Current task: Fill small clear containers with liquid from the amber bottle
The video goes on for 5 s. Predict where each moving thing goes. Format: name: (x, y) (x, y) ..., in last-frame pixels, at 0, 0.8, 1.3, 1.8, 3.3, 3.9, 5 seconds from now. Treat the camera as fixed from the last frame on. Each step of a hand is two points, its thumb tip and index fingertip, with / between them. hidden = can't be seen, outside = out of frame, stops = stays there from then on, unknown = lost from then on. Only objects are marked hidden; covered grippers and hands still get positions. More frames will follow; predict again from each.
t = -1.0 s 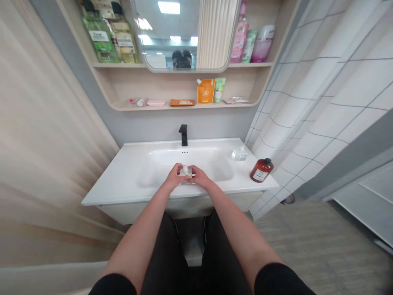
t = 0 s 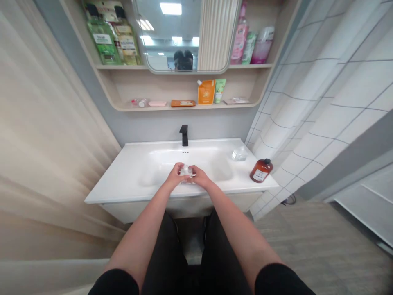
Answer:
small clear container: (186, 174) (187, 175) (186, 174) (186, 173) (186, 174) (185, 173) (123, 182)
white pump cap with tube: (185, 169) (185, 169) (181, 164) (179, 161) hidden (124, 173) hidden
left hand: (189, 176)/(184, 167) (188, 171)/(186, 167) (184, 168)/(184, 160) (180, 164)/(180, 158) unknown
right hand: (186, 181)/(187, 170) (185, 181)/(187, 170) (185, 181)/(188, 170) (185, 181)/(188, 170) (186, 181)/(188, 171) (185, 180)/(186, 169) (188, 173)/(187, 170)

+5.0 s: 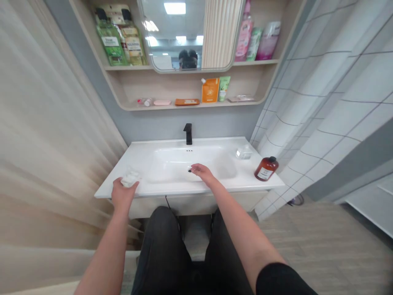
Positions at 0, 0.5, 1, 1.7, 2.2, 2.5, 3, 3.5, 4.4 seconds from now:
amber bottle with white label: (266, 169) (266, 169) (266, 167) (195, 169) (194, 169) (193, 170) (193, 169) (193, 169) (201, 164)
black bottle cap: (273, 159) (273, 159) (271, 158) (187, 168) (187, 168) (185, 167) (186, 168) (185, 168) hidden
left hand: (138, 182)/(122, 179) (135, 182)/(117, 177) (126, 189)/(110, 184) (187, 167)/(188, 167) (187, 167)/(187, 170) (185, 165)/(185, 167) stops
right hand: (192, 170)/(191, 168) (226, 173)/(227, 169) (254, 168)/(272, 163) (197, 176)/(194, 163) (197, 177)/(194, 163) (197, 176)/(193, 163) (197, 177)/(193, 164) (196, 177)/(193, 164) (197, 170)/(201, 160)

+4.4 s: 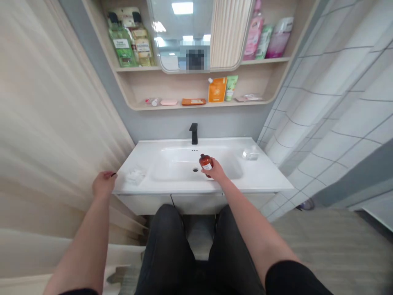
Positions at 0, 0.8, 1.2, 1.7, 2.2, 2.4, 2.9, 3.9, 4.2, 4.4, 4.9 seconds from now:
small clear container: (136, 175) (134, 174) (157, 169) (183, 163) (184, 166) stops
amber bottle with white label: (206, 164) (206, 165) (205, 165) (203, 166) (200, 169) stops
right hand: (202, 170)/(207, 160) (202, 171)/(206, 160) (202, 173)/(205, 160) (202, 175)/(202, 161) (202, 177)/(200, 162) stops

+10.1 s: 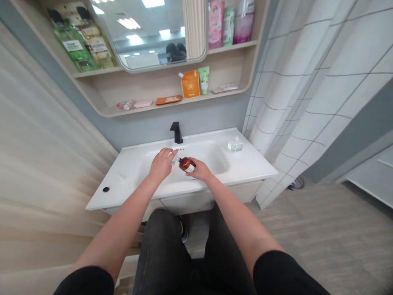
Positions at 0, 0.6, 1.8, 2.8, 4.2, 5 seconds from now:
small clear container: (174, 160) (176, 155) (181, 150) hidden hidden hidden
amber bottle with white label: (187, 165) (188, 163) (190, 161) (192, 159) stops
left hand: (168, 163)/(178, 151) (170, 159)/(180, 148) (175, 152)/(187, 145) (181, 149)/(193, 144) (187, 149)/(197, 147) (188, 150)/(198, 149)
right hand: (186, 174)/(186, 158) (186, 173)/(187, 157) (186, 169)/(190, 154) (187, 167)/(192, 152) stops

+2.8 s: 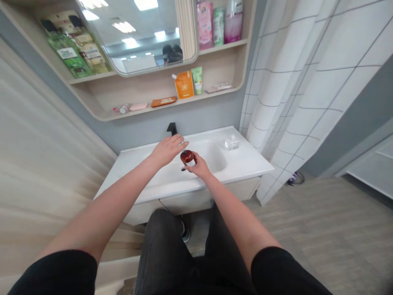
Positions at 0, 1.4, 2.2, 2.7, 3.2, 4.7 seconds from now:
amber bottle with white label: (189, 159) (189, 159) (189, 159) (189, 159) (189, 159) (228, 154)
left hand: (177, 149)/(189, 144) (183, 149)/(192, 147) (184, 150)/(194, 148) (184, 150)/(194, 149) (184, 150)/(194, 149) (162, 173)/(153, 168)
right hand: (185, 167)/(189, 152) (185, 167)/(189, 152) (185, 167)/(189, 152) (185, 167)/(189, 152) (185, 167)/(189, 152) (222, 157)/(232, 148)

